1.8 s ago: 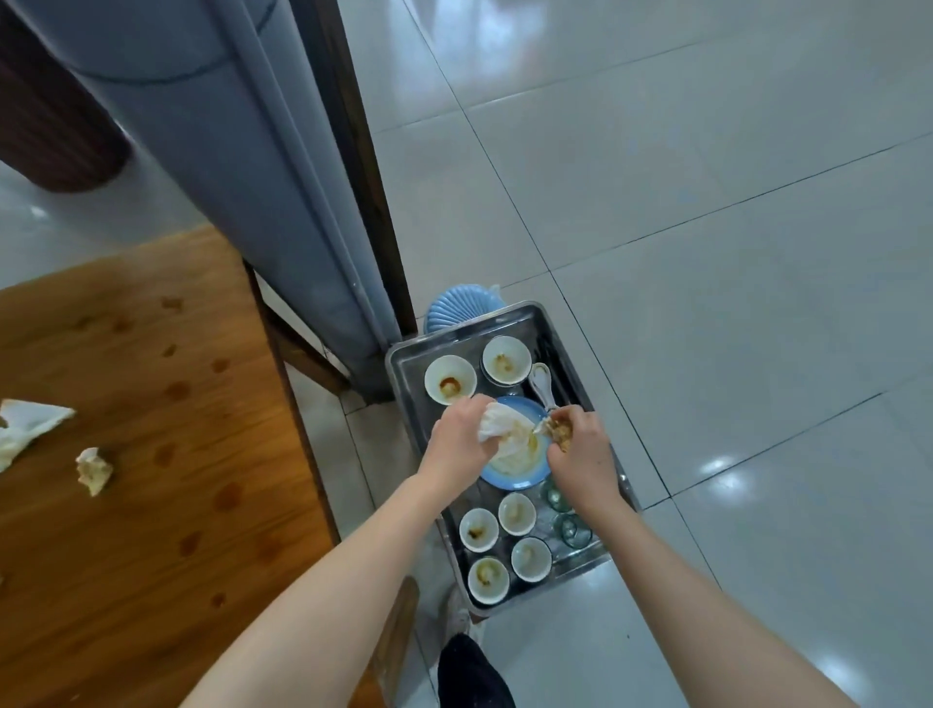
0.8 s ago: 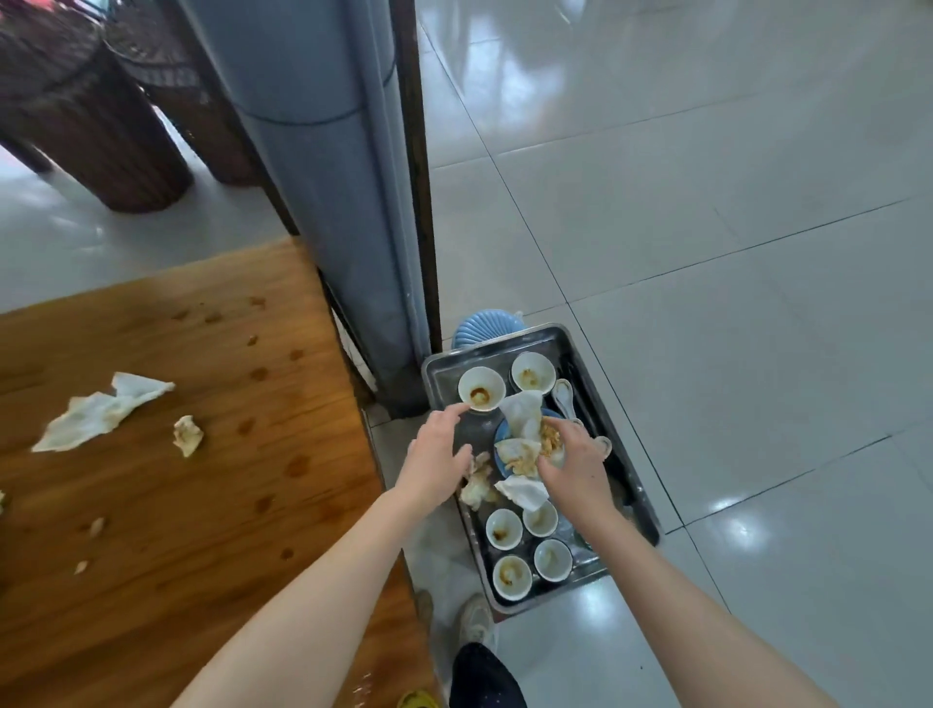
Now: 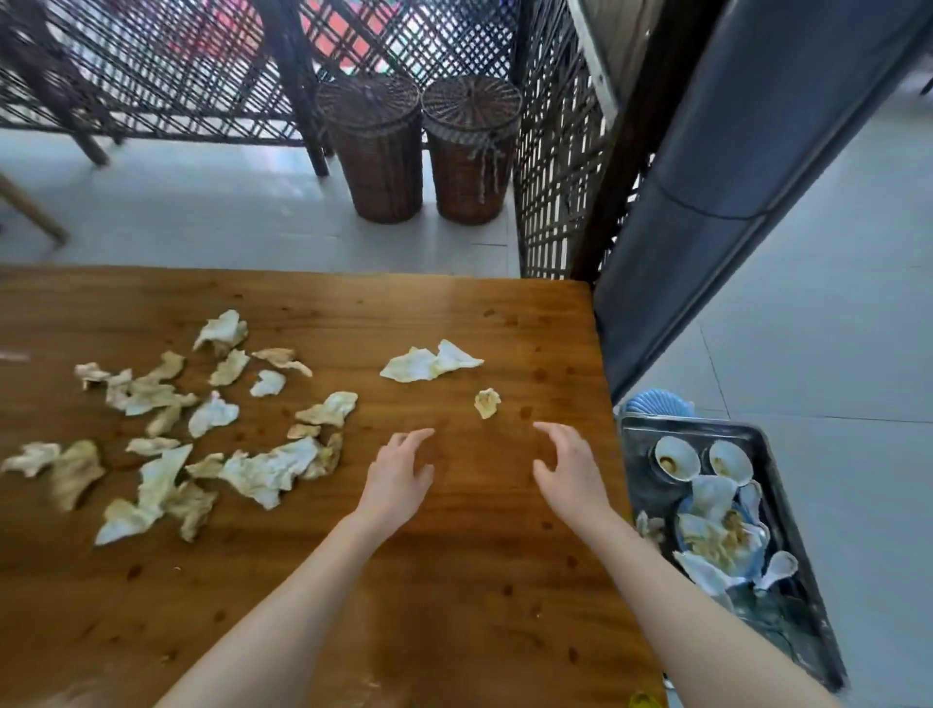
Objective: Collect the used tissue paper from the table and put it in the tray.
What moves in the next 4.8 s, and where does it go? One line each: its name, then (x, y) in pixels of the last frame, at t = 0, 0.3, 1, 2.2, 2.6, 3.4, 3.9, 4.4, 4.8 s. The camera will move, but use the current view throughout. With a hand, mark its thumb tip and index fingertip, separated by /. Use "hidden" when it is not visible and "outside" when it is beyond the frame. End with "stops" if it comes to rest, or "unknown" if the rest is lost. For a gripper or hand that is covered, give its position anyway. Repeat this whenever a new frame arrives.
long white tissue: (430, 362) (430, 362) (424, 367) (507, 451) (519, 464) (550, 479) (540, 472) (538, 471) (549, 476)
round brown tissue wad: (325, 457) (325, 455) (326, 452) (345, 469) stops
left hand: (428, 461)/(431, 424) (362, 445)/(364, 411) (319, 419)/(322, 394) (404, 471)/(415, 461) (401, 468)/(409, 459) (395, 472)/(412, 469) (396, 473)/(404, 470) (410, 442)/(407, 438) (417, 439)/(418, 435)
right hand: (536, 457)/(533, 419) (479, 424)/(472, 389) (433, 365)/(425, 348) (512, 449)/(503, 439) (525, 461)/(516, 450) (561, 480)/(549, 467) (550, 471)/(539, 460) (546, 470)/(535, 460) (558, 474)/(547, 463)

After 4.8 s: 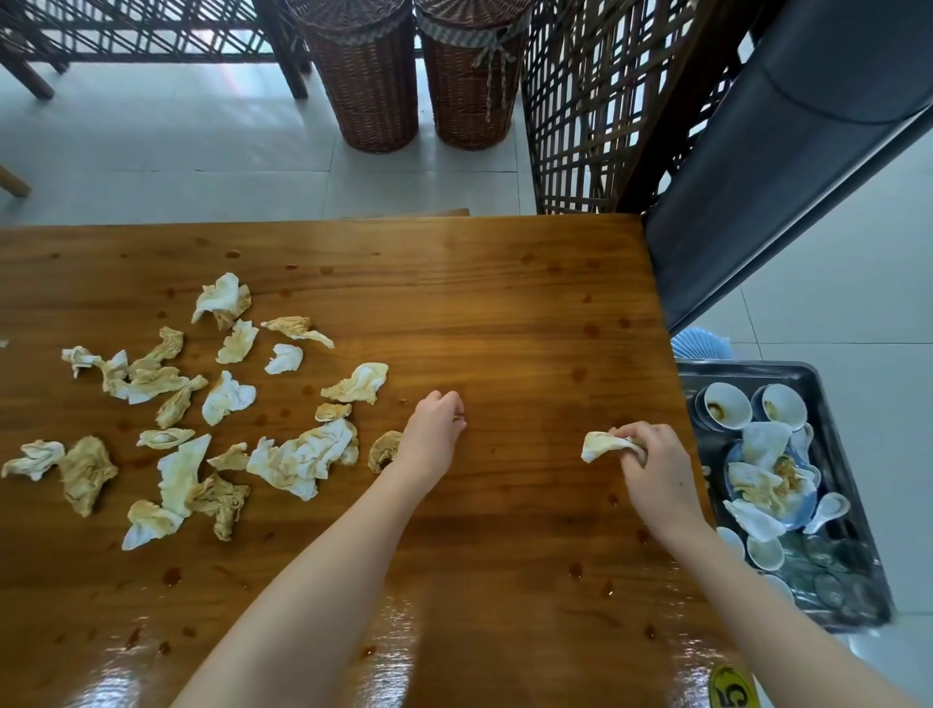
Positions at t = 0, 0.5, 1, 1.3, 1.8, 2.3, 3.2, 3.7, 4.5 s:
long white tissue: (608, 444) (589, 440) (493, 447) (437, 449) (374, 446) (350, 467) (610, 470) (879, 523) (916, 494)
round brown tissue wad: (383, 451) (383, 451) (383, 451) (383, 451) (383, 451) (453, 461) (599, 481) (837, 536) hidden
crumpled white tissue: (328, 442) (328, 442) (328, 442) (343, 439) (348, 439) (357, 435) (487, 421) (761, 461) (853, 474)
left hand: (461, 412)/(460, 408) (448, 410)/(449, 411) (342, 440)/(354, 442) (332, 447)/(329, 441) (345, 449)/(315, 408) (328, 451)/(335, 423) (490, 432)/(486, 433) (756, 470)/(759, 481) (863, 495)/(821, 451)
right hand: (626, 445)/(612, 434) (609, 440)/(593, 430) (518, 443)/(500, 432) (467, 440)/(448, 432) (409, 437)/(393, 429) (390, 467)/(370, 442) (606, 477)/(603, 454) (850, 533)/(838, 510) (875, 522)/(888, 480)

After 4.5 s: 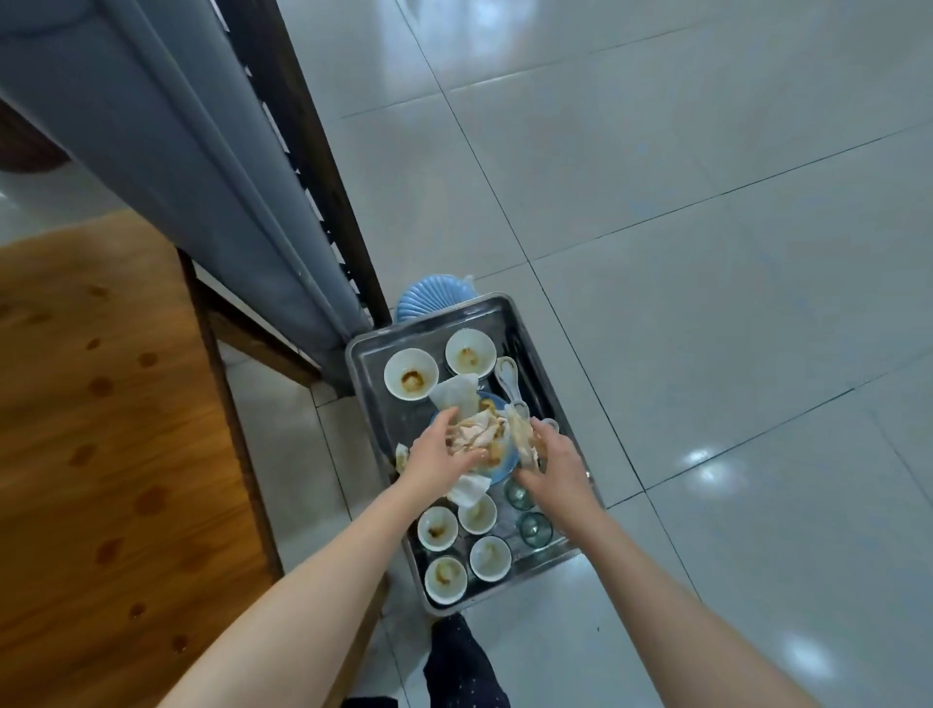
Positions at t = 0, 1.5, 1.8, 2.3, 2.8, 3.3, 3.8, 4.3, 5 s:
long white tissue: (522, 435) (331, 620) (331, 620) hidden hidden hidden hidden hidden hidden
crumpled white tissue: (474, 432) (287, 595) (287, 595) hidden hidden hidden hidden hidden hidden
left hand: (488, 451)/(460, 410) outside outside outside outside outside outside outside outside
right hand: (512, 470)/(524, 417) outside outside outside outside outside outside outside outside

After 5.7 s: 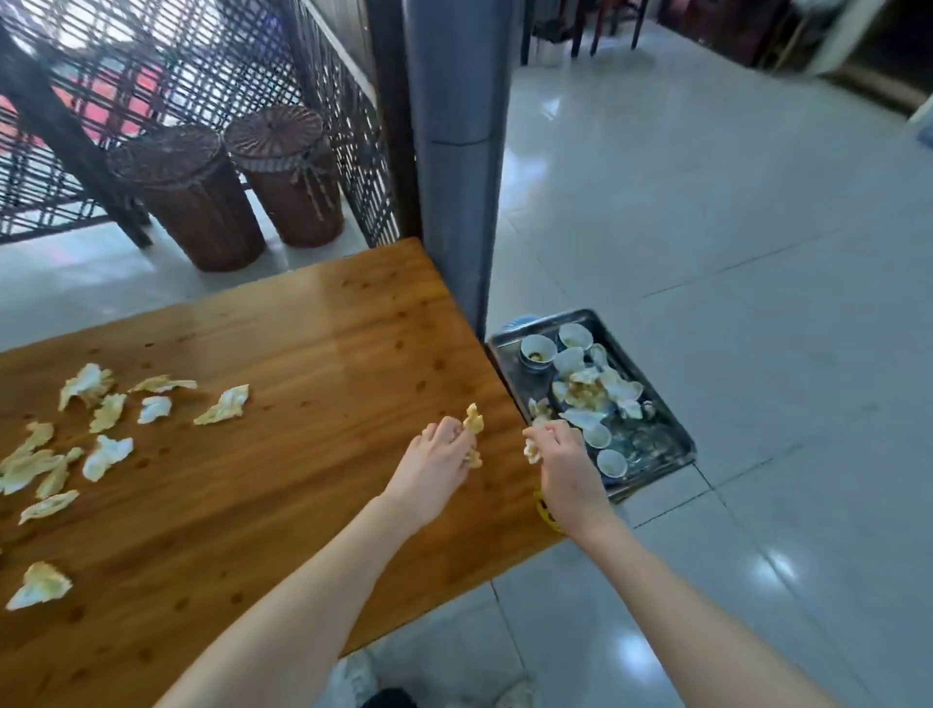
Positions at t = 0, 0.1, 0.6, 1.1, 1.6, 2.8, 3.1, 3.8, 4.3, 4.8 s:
white and yellow tissue clump: (532, 450) (569, 454) (657, 434) (654, 367) (640, 340) (608, 344) hidden hidden hidden hidden
brown and white tissue bunch: (472, 435) (510, 431) (609, 405) (627, 341) (626, 323) (613, 357) hidden hidden hidden hidden
left hand: (470, 456)/(473, 439) (504, 451)/(508, 437) (602, 423)/(602, 410) (615, 360)/(618, 353) (616, 336)/(621, 325) (545, 336)/(533, 312) (480, 389)/(465, 361) (323, 463)/(294, 437) (178, 492)/(157, 463) (43, 567)/(44, 530)
right hand: (557, 454)/(525, 430) (594, 459)/(563, 434) (683, 452)/(653, 420) (678, 379)/(654, 360) (664, 349)/(642, 338) (618, 320)/(598, 309) (565, 360)/(541, 339) (440, 393)/(413, 375) (349, 408)/(337, 384) (210, 480)/(208, 451)

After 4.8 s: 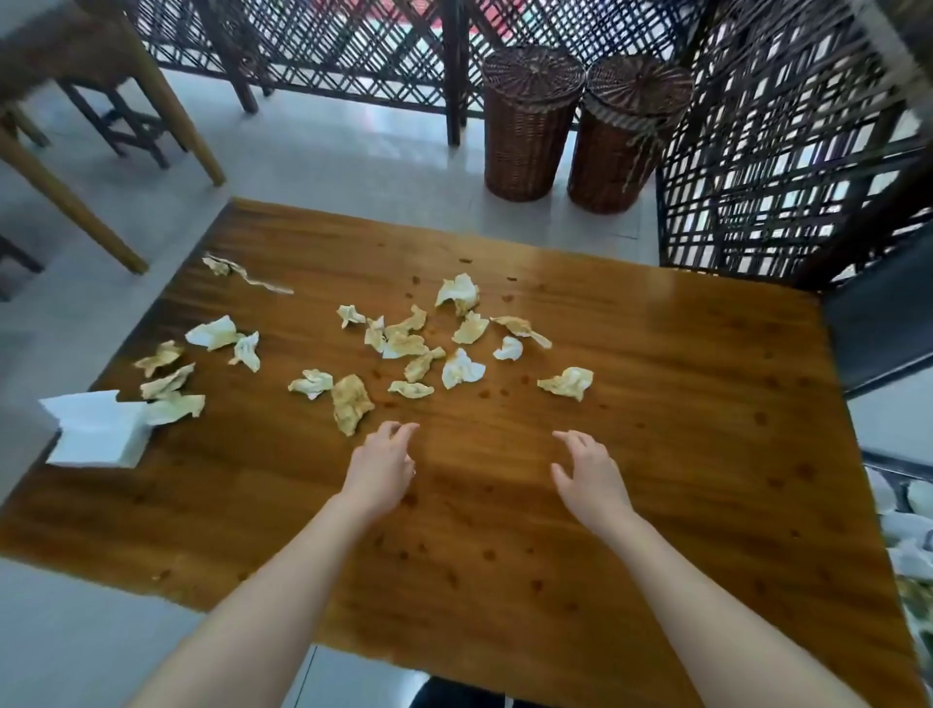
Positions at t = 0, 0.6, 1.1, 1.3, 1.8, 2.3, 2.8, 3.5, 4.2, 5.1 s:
yellow-stained white tissue: (567, 382) (561, 381) (544, 356) (500, 347) (500, 350) (489, 398) (496, 435) (498, 451) (493, 444) (696, 627)
thin twisted brown tissue: (520, 328) (520, 328) (520, 328) (498, 320) (496, 323) (487, 361) (491, 395) (493, 408) (488, 401) (700, 560)
small white tissue: (509, 349) (509, 349) (509, 349) (506, 354) (500, 367) (494, 381) (501, 418) (503, 432) (499, 426) (706, 600)
triangular white and yellow tissue: (397, 459) (397, 459) (397, 459) (397, 459) (397, 459) (402, 461) (395, 446) (366, 419) (346, 403) (556, 489)
small stained white tissue: (311, 384) (311, 384) (311, 384) (311, 384) (311, 384) (311, 384) (311, 384) (311, 384) (330, 384) (553, 469)
left hand: (410, 453)/(415, 417) (428, 408)/(429, 377) (439, 379)/(445, 350) (427, 364)/(431, 338) (398, 373)/(401, 348) (411, 460)/(416, 419) (382, 436)/(393, 429) (361, 412)/(366, 389) (342, 402)/(345, 377) (536, 510)/(574, 463)
right hand: (554, 461)/(556, 428) (552, 401)/(557, 362) (551, 360)/(546, 348) (507, 350)/(504, 315) (510, 350)/(498, 322) (496, 397)/(487, 361) (497, 439)/(489, 395) (503, 454)/(490, 412) (497, 447)/(485, 403) (697, 626)/(702, 570)

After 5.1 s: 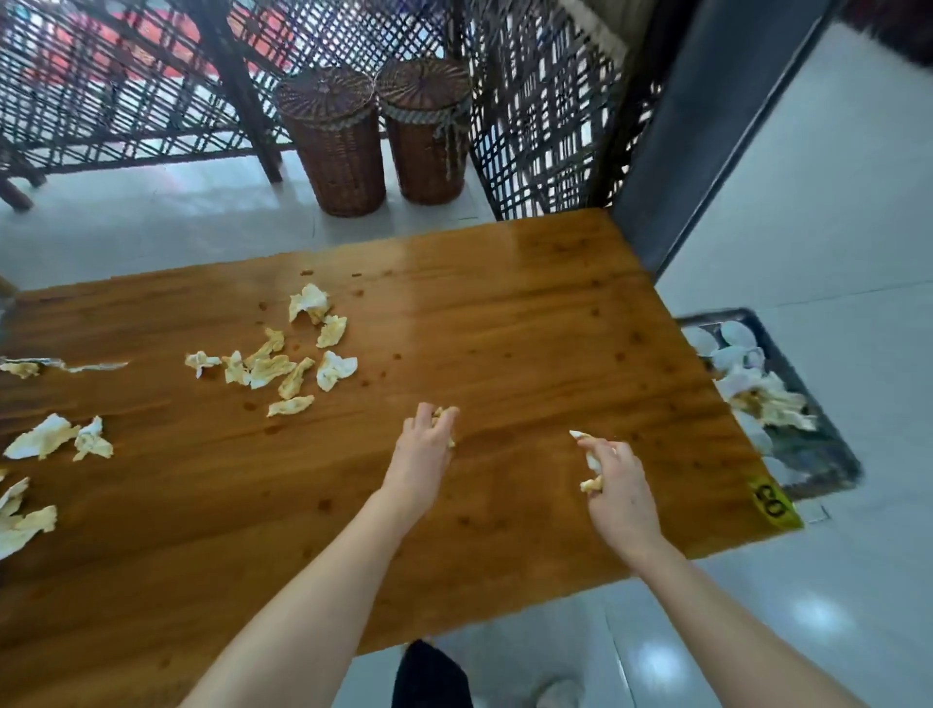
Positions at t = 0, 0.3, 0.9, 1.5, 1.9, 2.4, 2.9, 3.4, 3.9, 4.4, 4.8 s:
yellow-stained white tissue: (590, 485) (712, 525) (832, 511) (928, 434) (893, 381) (839, 355) (827, 354) hidden hidden hidden hidden
thin twisted brown tissue: (577, 434) (700, 470) hidden hidden hidden hidden hidden hidden hidden hidden hidden
small white tissue: (592, 461) (715, 499) hidden hidden hidden hidden hidden hidden hidden hidden hidden
triangular white and yellow tissue: (446, 429) (569, 449) (718, 449) (805, 383) (811, 353) (809, 343) (815, 356) hidden hidden hidden hidden
small stained white tissue: (437, 413) (560, 432) hidden hidden hidden hidden hidden hidden hidden hidden hidden
left hand: (437, 456)/(453, 401) (558, 466)/(577, 423) (702, 452)/(728, 407) (785, 385)/(815, 343) (801, 361)/(812, 321) (807, 347)/(800, 310) (809, 367)/(781, 313) (762, 337)/(743, 302) (722, 369)/(696, 338) (598, 473)/(563, 439) (493, 520)/(453, 487)
right hand: (591, 483)/(578, 439) (719, 528)/(701, 478) (843, 511)/(820, 462) outside/(913, 397) (911, 390)/(876, 353) (854, 363)/(826, 332) (840, 374)/(814, 328) (832, 330)/(809, 308) (801, 342)/(775, 318) (681, 423)/(653, 395) (590, 449)/(557, 428)

